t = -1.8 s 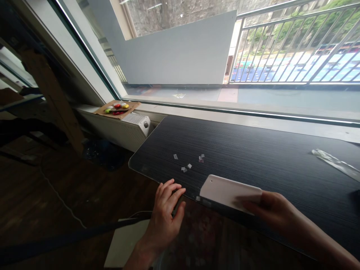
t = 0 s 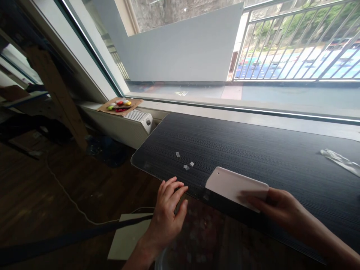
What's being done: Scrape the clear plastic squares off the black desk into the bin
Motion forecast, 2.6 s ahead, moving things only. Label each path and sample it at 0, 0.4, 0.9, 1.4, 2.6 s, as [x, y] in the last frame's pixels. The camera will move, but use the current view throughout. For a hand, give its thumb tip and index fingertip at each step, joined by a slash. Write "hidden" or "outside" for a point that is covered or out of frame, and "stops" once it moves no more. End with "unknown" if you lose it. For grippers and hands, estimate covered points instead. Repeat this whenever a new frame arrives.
white flat plastic scraper: [236, 189] [231, 194] [230, 190] [227, 180] [195, 165]
clear plastic square: [192, 164] [192, 164] [192, 164] [198, 182] hidden
left hand: [181, 199]/[189, 189] [181, 199]/[189, 189] [181, 200]/[188, 189] [178, 200]/[185, 189] [171, 196]/[177, 187]
right hand: [245, 198]/[237, 196] [239, 204]/[232, 202] [237, 200]/[231, 199] [231, 186]/[228, 187] [208, 165]/[194, 164]

